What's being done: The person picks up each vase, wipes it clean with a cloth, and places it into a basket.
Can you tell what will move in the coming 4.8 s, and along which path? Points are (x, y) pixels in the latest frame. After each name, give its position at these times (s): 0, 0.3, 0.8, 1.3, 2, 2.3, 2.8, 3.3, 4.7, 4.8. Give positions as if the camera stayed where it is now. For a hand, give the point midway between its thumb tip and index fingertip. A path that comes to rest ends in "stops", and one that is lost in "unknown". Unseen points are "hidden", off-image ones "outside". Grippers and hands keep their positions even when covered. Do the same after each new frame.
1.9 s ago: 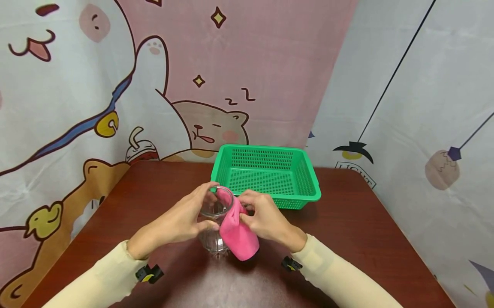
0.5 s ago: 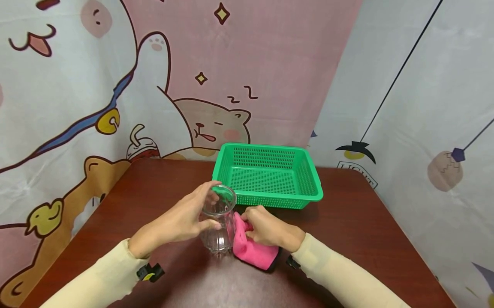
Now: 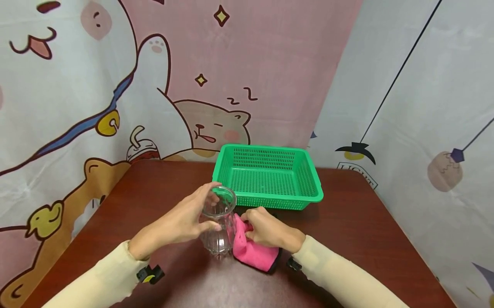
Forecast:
pink cleaning cloth: (254, 246) (253, 245) (248, 238) (246, 234) (244, 229) (245, 226) (246, 223) (245, 223) (247, 234) (248, 236)
right hand: (248, 232) (247, 229) (244, 218) (242, 217) (241, 209) (242, 206) (244, 203) (243, 205) (244, 218) (245, 220)

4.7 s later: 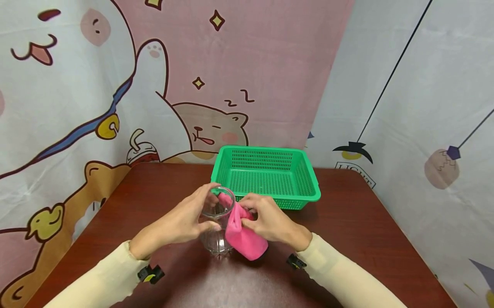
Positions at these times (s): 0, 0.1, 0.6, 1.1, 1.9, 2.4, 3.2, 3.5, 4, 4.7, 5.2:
pink cleaning cloth: (245, 234) (245, 235) (252, 242) (255, 246) (256, 246) (251, 241) (245, 229) (246, 225) (248, 224) (246, 223) (244, 228)
right hand: (241, 218) (242, 219) (245, 228) (249, 234) (248, 231) (244, 225) (242, 209) (243, 205) (244, 204) (243, 206) (242, 211)

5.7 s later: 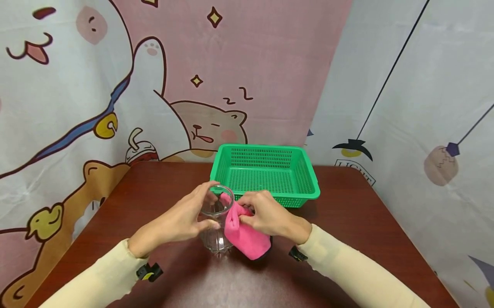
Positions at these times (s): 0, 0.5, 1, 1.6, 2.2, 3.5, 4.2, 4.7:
pink cleaning cloth: (246, 233) (251, 240) (255, 245) (255, 245) (253, 243) (244, 228) (248, 217) (253, 216)
right hand: (243, 216) (245, 224) (254, 231) (253, 233) (246, 227) (240, 209) (246, 199) (254, 198)

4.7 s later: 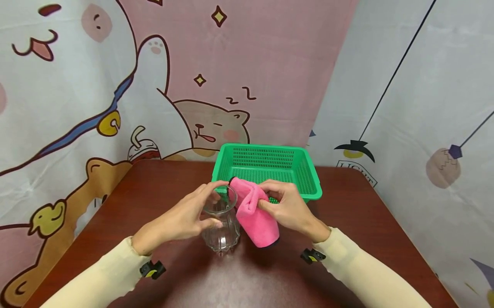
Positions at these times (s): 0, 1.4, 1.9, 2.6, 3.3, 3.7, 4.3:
pink cleaning cloth: (255, 216) (305, 229) (332, 231) (345, 220) (343, 215) (342, 213) (353, 208)
right hand: (257, 198) (306, 216) (327, 213) (348, 206) (343, 212) (342, 211) (331, 182)

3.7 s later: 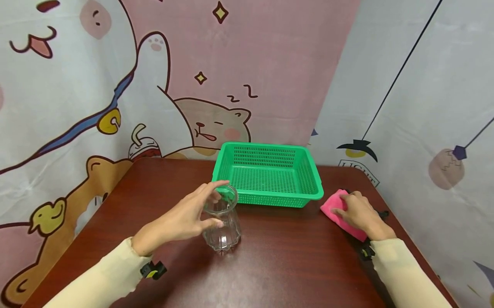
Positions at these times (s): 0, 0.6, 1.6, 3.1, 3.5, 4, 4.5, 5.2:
clear glass vase: (222, 219) (221, 219) (221, 219) (221, 218) (220, 218) (222, 216) (224, 194) (234, 167)
pink cleaning cloth: (344, 216) (359, 209) stops
left hand: (232, 204) (231, 203) (231, 204) (227, 220) (228, 220) (228, 216) (231, 196) (238, 172)
right hand: (344, 212) (333, 182) (309, 171) stops

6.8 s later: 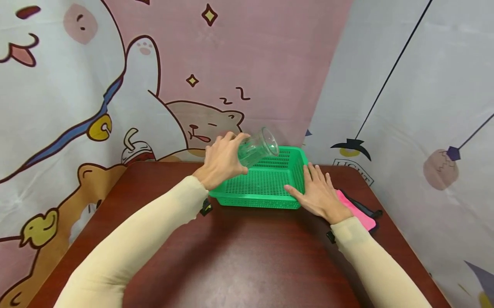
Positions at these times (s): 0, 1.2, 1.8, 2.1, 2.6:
clear glass vase: (253, 150) (260, 160) (264, 169) (267, 174) (266, 179)
left hand: (254, 153) (261, 160) (264, 168) (266, 172) (266, 174)

